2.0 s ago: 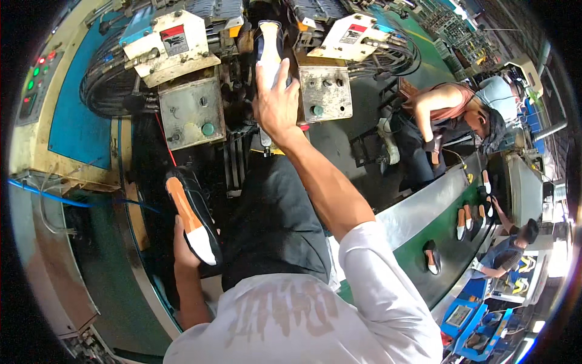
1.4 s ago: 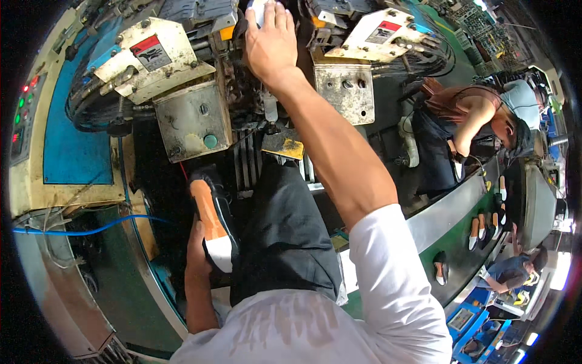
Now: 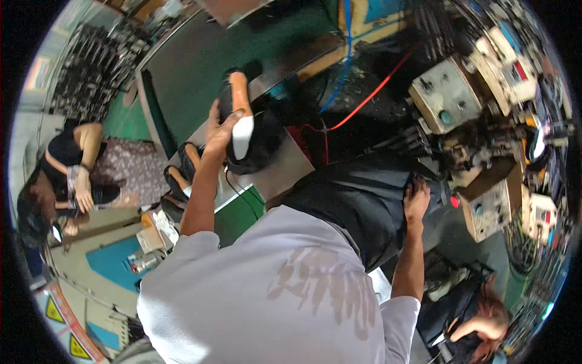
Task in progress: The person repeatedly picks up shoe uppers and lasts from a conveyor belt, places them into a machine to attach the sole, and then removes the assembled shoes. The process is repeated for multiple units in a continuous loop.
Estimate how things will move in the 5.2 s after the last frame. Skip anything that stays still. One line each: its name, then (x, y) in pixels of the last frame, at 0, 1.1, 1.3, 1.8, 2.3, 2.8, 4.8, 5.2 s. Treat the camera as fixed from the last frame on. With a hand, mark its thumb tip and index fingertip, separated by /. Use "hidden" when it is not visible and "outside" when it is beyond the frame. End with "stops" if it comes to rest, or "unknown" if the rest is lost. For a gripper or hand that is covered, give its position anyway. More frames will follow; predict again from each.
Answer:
black shoe on last with tan and white insole: (537, 138) (537, 138) (537, 138) (537, 138) (537, 138) (537, 138) (187, 166) hidden
left hand: (246, 112)/(222, 102) (363, 35)/(364, 22) (462, 36)/(456, 13) (458, 42)/(462, 36) (459, 50)/(468, 45) (482, 98)/(490, 92) (191, 158)/(176, 153) (203, 97)/(197, 89)
right hand: (410, 185)/(415, 179) (408, 191)/(415, 187) (411, 197)/(416, 196) (413, 190)/(421, 189) (414, 190)/(422, 190) (415, 191)/(421, 190) (423, 195)/(426, 190) (411, 190)/(416, 186)

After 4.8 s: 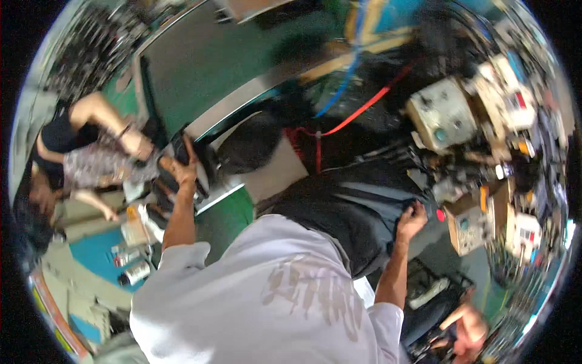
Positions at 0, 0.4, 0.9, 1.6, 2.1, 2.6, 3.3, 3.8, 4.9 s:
black shoe on last with orange and white insole: outside outside outside (327, 355) (315, 334) (429, 292) (430, 255) (423, 245) (513, 205)
left hand: (182, 154)/(166, 147) (199, 92)/(194, 82) (407, 267)/(413, 275) (404, 193)/(407, 191) (393, 278)/(397, 283) (428, 262)/(444, 270) (403, 238)/(424, 234) (424, 214)/(426, 212) (478, 70)/(482, 65)
right hand: (411, 206)/(415, 201) (400, 201)/(405, 197) (329, 316)/(334, 322) (314, 348)/(323, 356) (308, 322)/(298, 331) (382, 261)/(406, 274) (374, 233)/(413, 243) (369, 251)/(399, 240) (470, 216)/(497, 202)

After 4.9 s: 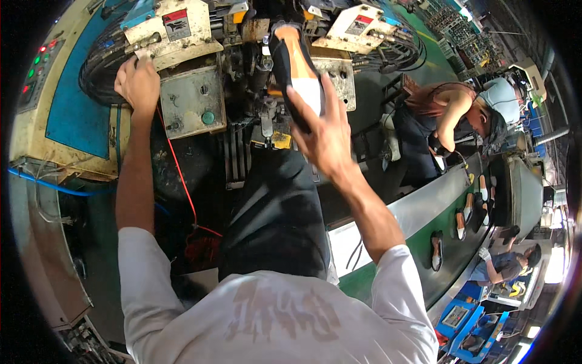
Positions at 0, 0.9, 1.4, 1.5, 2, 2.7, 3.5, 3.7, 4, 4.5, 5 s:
black shoe on last with orange and white insole: (296, 73) (278, 39) (273, 10) (274, 8) (271, 6) (282, 9) stops
right hand: (297, 129)/(289, 92) (270, 75)/(270, 49) (261, 18)/(261, 2) (261, 17)/(262, 1) (256, 34)/(262, 10) (265, 168)/(268, 155) (271, 167)/(274, 157) stops

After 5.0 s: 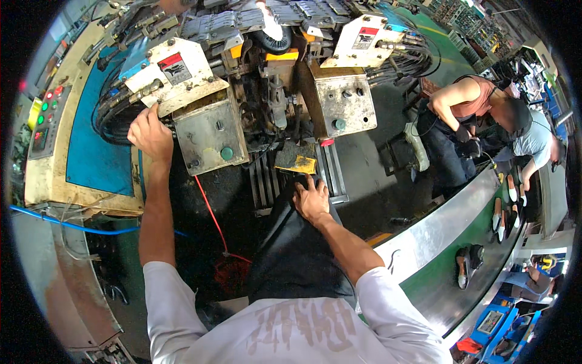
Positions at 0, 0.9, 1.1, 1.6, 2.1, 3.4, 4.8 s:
black shoe on last with orange and white insole: (272, 30) (284, 70) (285, 81) (218, 169) (170, 348) hidden hidden
black shoe on last with tan and white insole: (464, 268) (464, 268) (464, 268) (464, 268) (464, 268) (464, 268) (432, 291)
left hand: (154, 118)/(155, 103) (251, 70)/(253, 75) (271, 61)/(283, 72) (217, 177)/(185, 142) (185, 324)/(163, 331) (337, 227)/(344, 214) (335, 229)/(339, 224)
right hand: (296, 196)/(298, 184) (299, 196)/(305, 185) (297, 196)/(302, 184) (304, 194)/(306, 181) (305, 184)/(305, 168) (393, 258)/(398, 252) (421, 290)/(431, 292)

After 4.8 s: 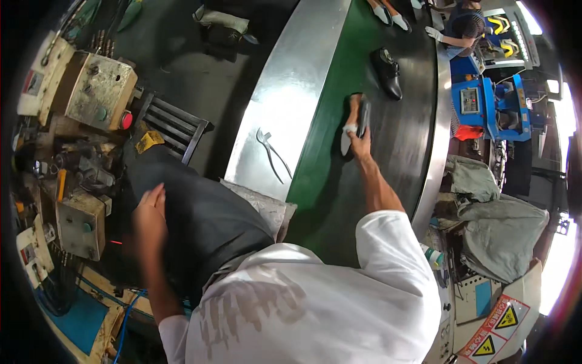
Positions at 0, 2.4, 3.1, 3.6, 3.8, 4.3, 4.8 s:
black shoe on last with tan and white insole: (355, 123) (29, 188) (28, 194) (24, 192) hidden hidden hidden
left hand: (159, 197)/(159, 187) (54, 281)/(50, 278) (53, 279)/(50, 276) (54, 281)/(50, 276) (55, 283)/(52, 279) (53, 288)/(50, 288) (54, 291)/(50, 288)
right hand: (344, 129)/(361, 121) (56, 195)/(37, 186) (55, 207)/(34, 196) (52, 206)/(33, 192) (37, 197)/(21, 183) unknown

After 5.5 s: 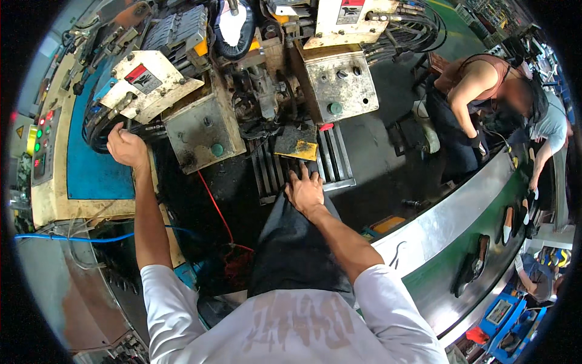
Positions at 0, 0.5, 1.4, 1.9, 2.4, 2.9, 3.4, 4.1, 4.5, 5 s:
black shoe on last with tan and white insole: (234, 25) (234, 25) (234, 25) (234, 25) (234, 25) (234, 25) (256, 76) (305, 221) (309, 282) (189, 319)
left hand: (122, 132)/(121, 123) (123, 131)/(121, 122) (122, 131)/(123, 123) (124, 130)/(125, 122) (126, 133)/(127, 126) (140, 121)/(134, 111) (239, 64)/(252, 65) (286, 213)/(265, 159) (295, 264)/(268, 217) (212, 307)/(179, 293)
right hand: (288, 187)/(293, 171) (286, 186)/(291, 172) (287, 186)/(293, 173) (283, 140)/(299, 115) (250, 85)/(267, 67) (282, 198)/(281, 185) (293, 197)/(291, 189) (341, 175)/(324, 141) (318, 213)/(329, 156) (266, 204)/(263, 193)

